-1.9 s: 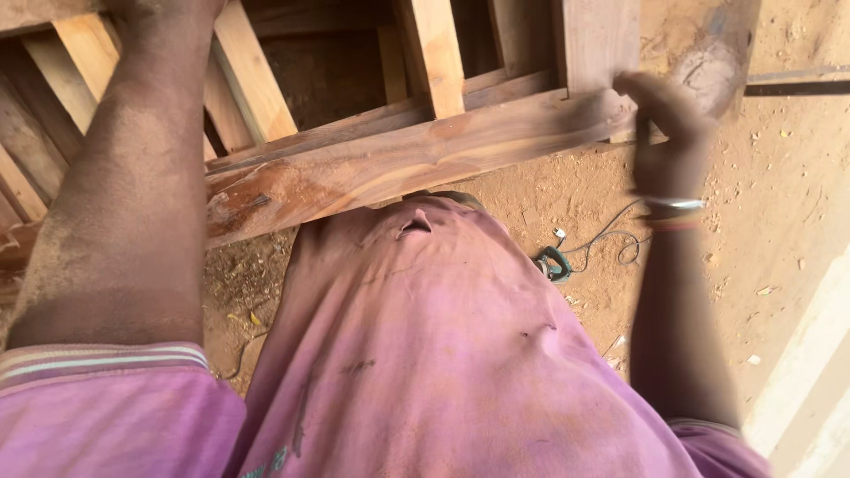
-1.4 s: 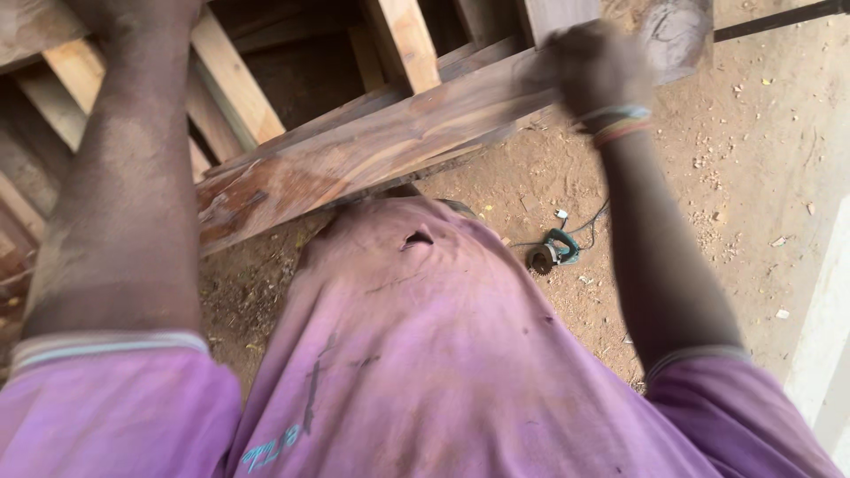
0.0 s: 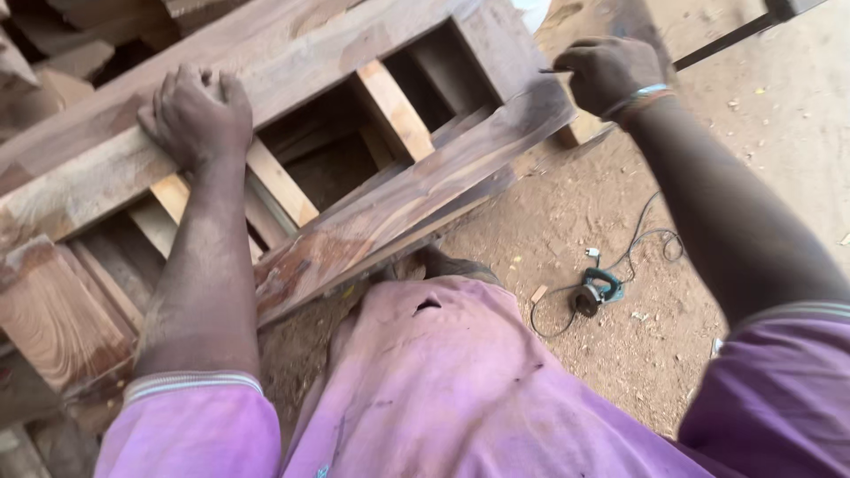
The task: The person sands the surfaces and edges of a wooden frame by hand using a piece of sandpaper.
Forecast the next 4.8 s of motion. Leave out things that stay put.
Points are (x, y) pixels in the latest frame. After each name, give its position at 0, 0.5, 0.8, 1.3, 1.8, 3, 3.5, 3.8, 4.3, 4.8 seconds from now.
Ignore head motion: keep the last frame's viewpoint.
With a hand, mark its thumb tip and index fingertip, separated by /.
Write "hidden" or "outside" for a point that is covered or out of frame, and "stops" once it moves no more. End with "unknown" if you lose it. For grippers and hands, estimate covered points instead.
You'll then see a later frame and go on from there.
folded brown sandpaper: (552, 72) (518, 101) (542, 97) (539, 98) (529, 116) (579, 131) (545, 127) (563, 119) (563, 96) (546, 101)
slatted wooden frame: (286, 173) (283, 167) (283, 177) (283, 172) (283, 167) (305, 154) (297, 164) (299, 174) (298, 172) (287, 177)
left hand: (222, 79)/(207, 83) (215, 78)/(199, 74) (218, 79)/(205, 82) (213, 75)/(200, 76) (206, 73)/(185, 65) (208, 68)/(186, 75) (213, 76)/(202, 85) (215, 86)/(200, 92) (223, 72)/(195, 77) (220, 76)/(201, 74)
right hand: (577, 69)/(555, 73) (536, 86)/(526, 89) (563, 96)/(540, 100) (563, 79)/(545, 86) (545, 100)/(533, 111) (573, 149)/(572, 126) (546, 113)/(547, 122) (568, 124)/(553, 123) (575, 89)/(567, 93) (553, 90)/(540, 90)

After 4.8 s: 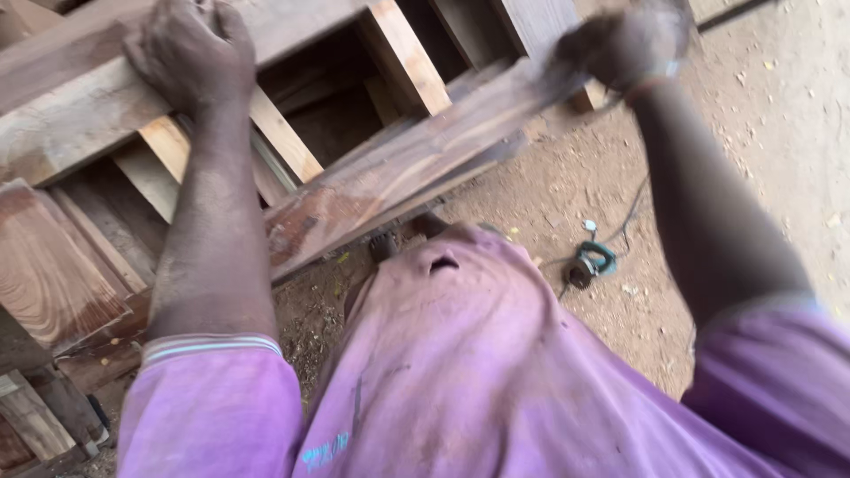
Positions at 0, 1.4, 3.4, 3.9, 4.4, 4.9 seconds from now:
folded brown sandpaper: (568, 56) (571, 84) (541, 113) (607, 38) (634, 118) (659, 37)
slatted wooden frame: (286, 126) hidden hidden (301, 119) (327, 114) (369, 106)
right hand: (578, 44)/(563, 43) (587, 72)/(575, 80) (552, 112)/(536, 113) (634, 28)/(631, 22) (646, 120)/(633, 116) (664, 42)/(659, 29)

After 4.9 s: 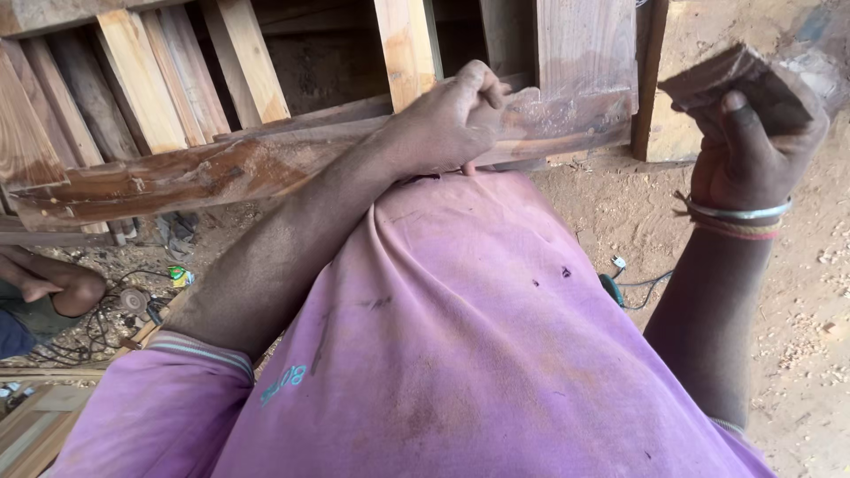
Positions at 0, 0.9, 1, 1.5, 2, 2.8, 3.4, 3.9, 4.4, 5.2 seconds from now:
folded brown sandpaper: (728, 88) (718, 93) (724, 92) (733, 63) outside outside (490, 1) (375, 217) (356, 320) (497, 339)
slatted wooden frame: (292, 60) (292, 60) (292, 60) (292, 60) (292, 60) (249, 67) (235, 75) (204, 66) (225, 88) (225, 88)
left hand: (475, 131)/(489, 95) (496, 31)/(505, 6) (481, 3)/outside outside (367, 52)/(370, 2) (282, 144)/(264, 139) (310, 129)/(298, 118) (331, 108)/(325, 89) (386, 161)/(359, 101) (364, 284)/(358, 247)
right hand: (730, 98)/(735, 77) (720, 106)/(735, 81) (723, 107)/(740, 80) (731, 60)/(732, 48) outside outside (509, 26)/(492, 1) (378, 219)/(363, 215) (362, 326)/(341, 311) (504, 351)/(502, 332)

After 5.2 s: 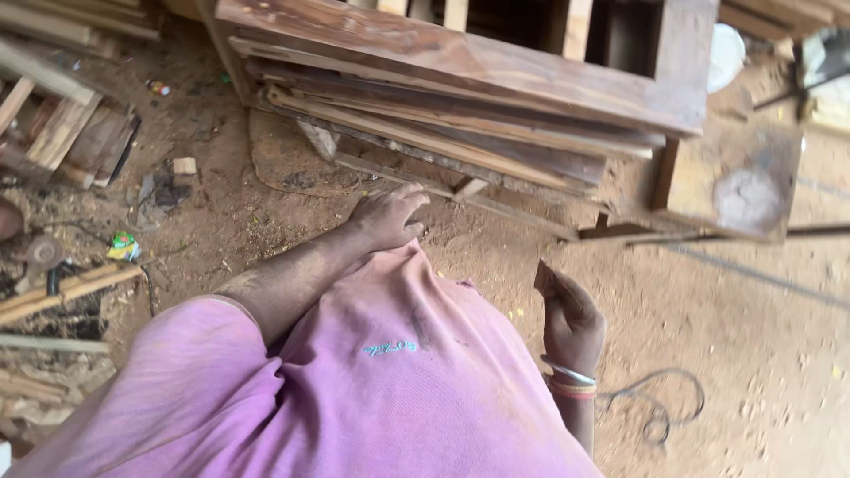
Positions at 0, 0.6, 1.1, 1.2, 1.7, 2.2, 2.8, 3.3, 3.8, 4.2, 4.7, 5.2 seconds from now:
folded brown sandpaper: (549, 281) (518, 245) (462, 212) (462, 206) (571, 194) (582, 175) (662, 228) (625, 224) (585, 175) (564, 158) (524, 108) (540, 127)
slatted wooden frame: (478, 20) (478, 20) (427, 11) (429, 10) (455, 17) (476, 22) (485, 11) (503, 13) (475, 32) (456, 54) (433, 37) (449, 43)
left hand: (415, 231)/(423, 199) (431, 146)/(452, 110) (421, 131)/(448, 62) (417, 127)/(450, 64) (429, 131)/(460, 61) (435, 133)/(470, 65) outside (500, 53)/(508, 37) (476, 156)/(481, 86) (466, 126)/(482, 97) (458, 107)/(470, 78) (464, 123)/(474, 95)
right hand: (552, 294)/(555, 275) (515, 245)/(523, 238) (456, 209)/(460, 209) (455, 205)/(463, 204) (570, 196)/(572, 187) (580, 177)/(579, 167) (661, 231)/(673, 217) (623, 225)/(629, 216) (583, 177)/(587, 167) (562, 166)/(563, 150) (528, 111)/(521, 102) (546, 132)/(544, 118)

